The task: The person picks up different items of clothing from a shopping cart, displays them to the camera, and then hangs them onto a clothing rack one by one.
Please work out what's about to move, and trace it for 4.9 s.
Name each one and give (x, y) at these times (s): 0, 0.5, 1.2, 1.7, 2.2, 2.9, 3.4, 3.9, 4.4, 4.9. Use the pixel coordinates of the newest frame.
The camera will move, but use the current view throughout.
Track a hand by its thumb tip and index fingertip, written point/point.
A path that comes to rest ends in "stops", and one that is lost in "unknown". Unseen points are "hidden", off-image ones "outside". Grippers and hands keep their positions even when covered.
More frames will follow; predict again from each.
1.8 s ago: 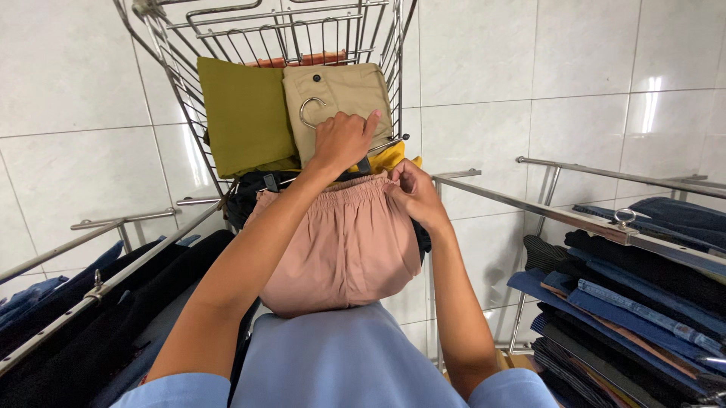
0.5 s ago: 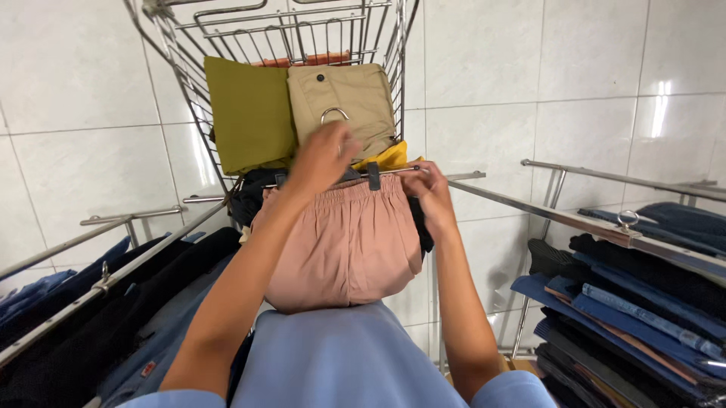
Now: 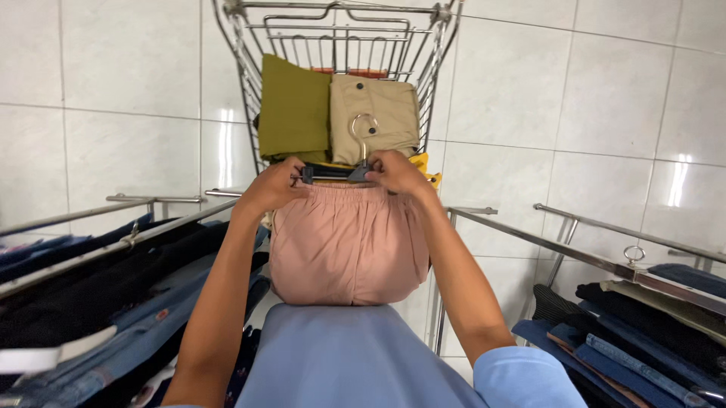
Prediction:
dusty pink trousers: (348, 244) (346, 268) (411, 388) outside outside outside outside outside outside outside
metal hanger with black clips: (362, 172) (376, 189) (446, 357) outside outside outside outside outside outside outside
left hand: (313, 190)/(300, 167) (309, 222)/(302, 196) outside/(382, 390) (374, 394)/(372, 386) outside/(398, 403) outside outside outside outside outside
right hand: (365, 176)/(367, 167) (376, 202)/(379, 191) (457, 372)/(453, 370) outside outside outside outside outside outside outside

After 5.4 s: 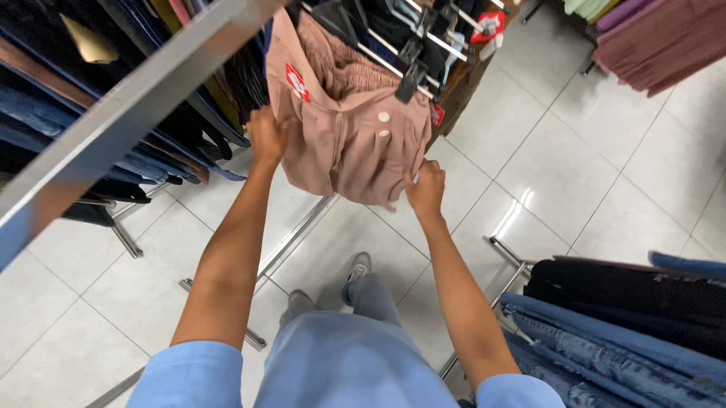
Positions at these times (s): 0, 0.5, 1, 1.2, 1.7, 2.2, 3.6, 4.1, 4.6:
dusty pink trousers: (352, 130) (346, 129) (354, 135) (355, 149) (359, 174) (358, 195) (361, 138) stops
left hand: (291, 123)/(277, 112) (306, 163)/(301, 151) (341, 168)/(332, 160) (333, 165)/(327, 159) (340, 179)/(332, 172) (334, 186)/(330, 184) (356, 333)/(346, 336) (345, 295)/(335, 296) (319, 283)/(321, 289)
right hand: (404, 170)/(414, 163) (402, 181)/(410, 175) (404, 189)/(409, 182) (407, 187)/(410, 186) (398, 193)/(406, 193) (392, 204)/(398, 207) (367, 347)/(369, 350) unknown

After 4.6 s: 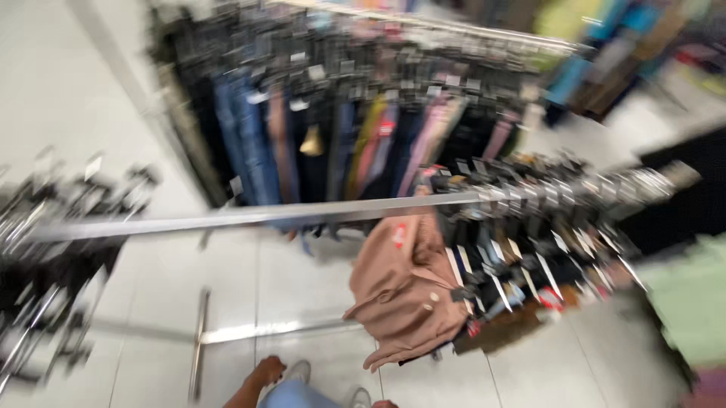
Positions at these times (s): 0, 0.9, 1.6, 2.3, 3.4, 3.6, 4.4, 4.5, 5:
metal hanger with black clips: hidden hidden (121, 221) (125, 236) outside outside outside outside outside
left hand: (290, 367)/(286, 375) outside/(15, 379) (36, 226)/(17, 183) (33, 230)/(9, 189) outside outside outside outside outside
right hand: (372, 404)/(368, 407) (220, 351)/(218, 353) (102, 260)/(120, 248) (117, 263)/(121, 260) outside outside outside outside outside

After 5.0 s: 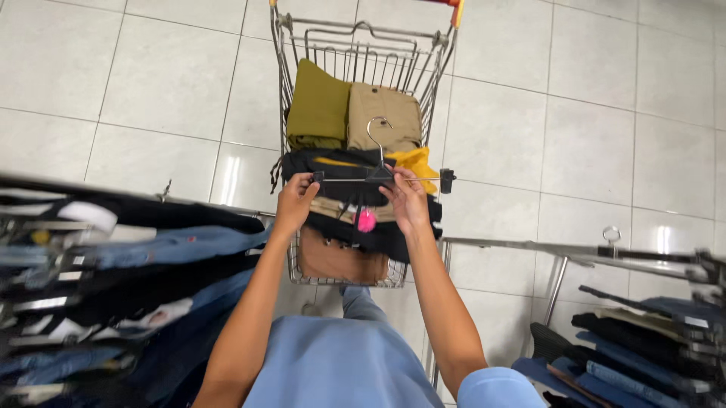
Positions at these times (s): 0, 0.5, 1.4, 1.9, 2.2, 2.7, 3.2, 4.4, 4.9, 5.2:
metal hanger with black clips: (380, 176) (376, 130) (381, 124) (381, 124) (381, 124) (381, 124) (381, 124) (381, 124) hidden hidden
bunch of black and yellow trousers with pink pompoms: (357, 176) (357, 176) (357, 176) (346, 172) (349, 170) (344, 174) (345, 194) (367, 371) outside outside
left hand: (317, 182)/(312, 175) (321, 126)/(315, 123) (313, 185)/(309, 171) (311, 200)/(303, 149) (308, 190)/(302, 173) (303, 199)/(303, 186) (331, 224)/(339, 210) (351, 401)/(365, 383) outside outside
right hand: (397, 171)/(397, 168) (387, 128)/(388, 129) (378, 195)/(379, 185) (362, 201)/(358, 181) (361, 209)/(359, 200) (365, 202)/(353, 184) (359, 229)/(351, 215) (382, 398)/(375, 386) outside outside

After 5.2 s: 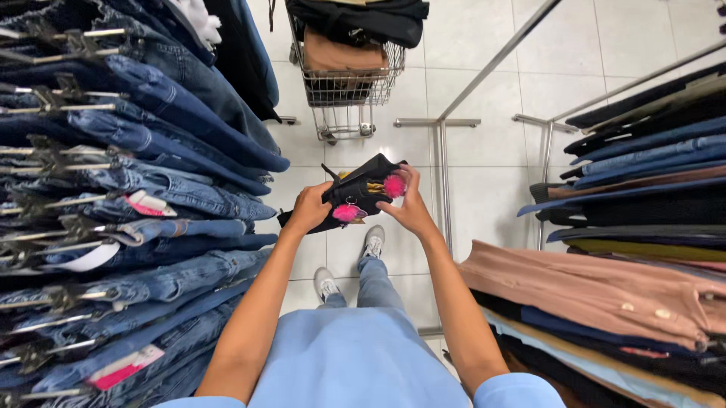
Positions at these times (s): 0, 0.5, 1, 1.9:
bunch of black and yellow trousers with pink pompoms: (361, 193) (361, 217) (381, 221) (384, 201)
left hand: (329, 202)/(341, 190) (327, 230)/(329, 193) (397, 238)/(371, 190) (355, 193)/(357, 169)
right hand: (376, 207)/(399, 168) (375, 227)/(380, 216) (388, 211)/(396, 203) (409, 190)/(410, 179)

